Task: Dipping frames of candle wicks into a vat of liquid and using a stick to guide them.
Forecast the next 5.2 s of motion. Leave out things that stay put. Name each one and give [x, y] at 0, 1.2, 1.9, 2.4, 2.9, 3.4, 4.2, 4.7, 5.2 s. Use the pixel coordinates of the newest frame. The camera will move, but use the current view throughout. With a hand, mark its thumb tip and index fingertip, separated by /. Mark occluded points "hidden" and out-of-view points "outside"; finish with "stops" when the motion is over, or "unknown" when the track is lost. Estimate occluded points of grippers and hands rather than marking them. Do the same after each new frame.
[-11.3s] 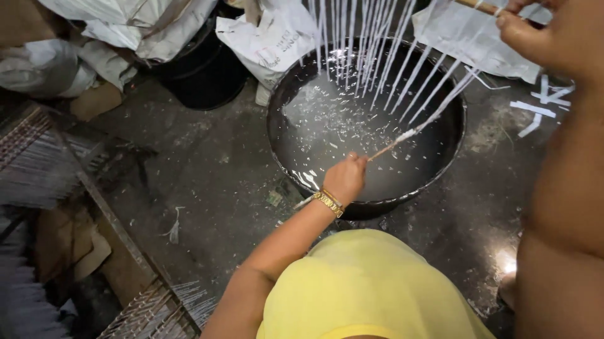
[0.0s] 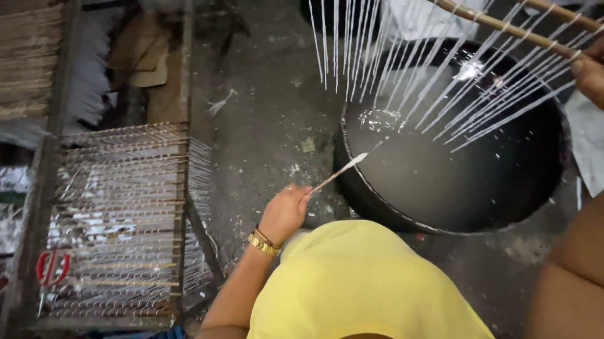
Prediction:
wax-coated wooden stick: [352, 163] [160, 150] [123, 76] [100, 36] outside outside outside [143, 6] [153, 16]
bunch of rods with waxed wicks: [462, 42] outside outside outside outside outside outside outside outside
left hand: [307, 197]/[313, 189] [164, 203]/[169, 193] [139, 106]/[142, 105] [112, 62]/[115, 62] [126, 7]/[132, 10] outside outside/[145, 4] [149, 18]/[151, 20] [159, 37]/[162, 37]
right hand: [577, 59]/[587, 53] outside outside outside outside outside outside outside outside

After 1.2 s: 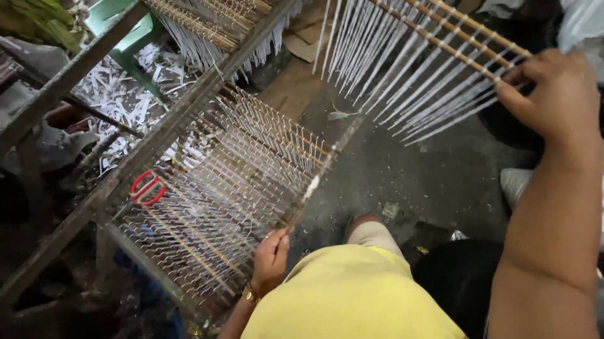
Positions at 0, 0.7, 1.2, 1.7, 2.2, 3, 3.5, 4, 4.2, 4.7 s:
wax-coated wooden stick: [314, 184] [325, 87] [333, 37] [374, 0] outside [386, 9] [377, 23] [377, 37] [363, 55] [259, 188]
bunch of rods with waxed wicks: [429, 47] outside outside outside outside outside outside outside outside outside
left hand: [285, 238]/[292, 227] [324, 130]/[323, 126] [330, 74]/[329, 70] [375, 29]/[374, 31] [389, 20]/[385, 22] [391, 28]/[386, 31] [380, 45]/[378, 46] [373, 65]/[372, 64] [362, 85]/[362, 85] [286, 223]/[282, 215]
right hand: [502, 85]/[510, 85] outside outside outside outside outside outside/[437, 1] [433, 0]/outside outside [333, 57]/[334, 56]

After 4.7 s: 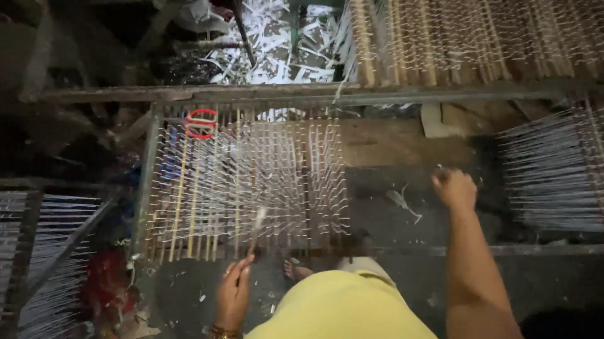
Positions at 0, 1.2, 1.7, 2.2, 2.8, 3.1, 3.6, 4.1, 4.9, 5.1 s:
wax-coated wooden stick: [260, 218] [222, 232] [222, 228] [227, 227] [233, 226] [232, 229] [233, 229] [233, 226] stops
three rods with limp wicks: [361, 40] [361, 40] [364, 54] [359, 56] [358, 57] [357, 56] [356, 57] [357, 59] stops
left hand: [246, 269]/[252, 257] [220, 269]/[221, 263] [220, 264]/[223, 259] [223, 261]/[226, 256] [225, 259]/[229, 256] [225, 265]/[227, 260] [225, 265]/[228, 259] [226, 261]/[229, 256] stops
right hand: [433, 179]/[436, 177] [356, 74]/[373, 69] [372, 80]/[376, 81] [361, 80]/[364, 63] [363, 79]/[366, 73] [361, 77]/[362, 62] [362, 78]/[361, 61] [361, 78]/[365, 74] [374, 80]/[361, 59] [373, 80]/[365, 69]

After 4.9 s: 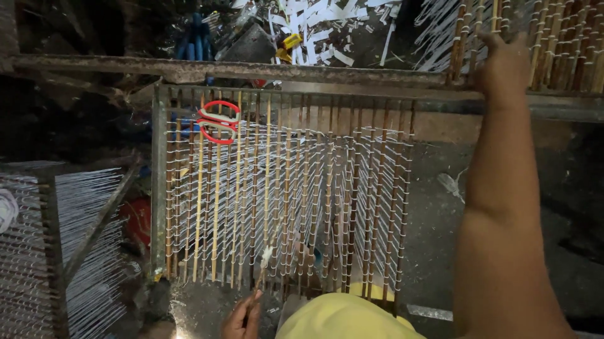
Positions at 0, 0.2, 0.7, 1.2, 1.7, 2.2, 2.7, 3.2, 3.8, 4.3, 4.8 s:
three rods with limp wicks: [474, 28] [475, 30] [473, 25] [474, 24] [473, 22] [473, 25] [473, 24] [473, 27] [473, 25] [467, 18] [472, 14]
right hand: [493, 73]/[481, 31] [492, 72]/[482, 49] [479, 71]/[466, 34] [460, 67]/[461, 57] [448, 57]/[455, 43] [466, 57]/[465, 50] [487, 72]/[478, 33] [475, 70]/[472, 49] [476, 51]/[466, 38] [471, 56]/[462, 28] [456, 24]/[467, 33]

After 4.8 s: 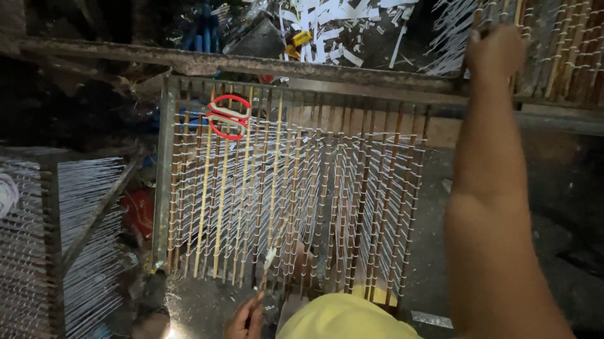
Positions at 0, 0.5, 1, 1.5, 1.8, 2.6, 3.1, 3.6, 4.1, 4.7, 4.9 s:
wax-coated wooden stick: [270, 258] [272, 262] [215, 243] outside outside outside outside outside outside outside outside
three rods with limp wicks: [491, 21] [501, 7] outside outside outside outside outside outside outside outside outside
left hand: [260, 306]/[264, 294] [264, 311]/[269, 298] [224, 284]/[236, 265] outside outside outside outside outside outside outside outside
right hand: [474, 30]/[485, 40] [492, 20]/[494, 36] outside outside outside outside outside outside outside outside outside

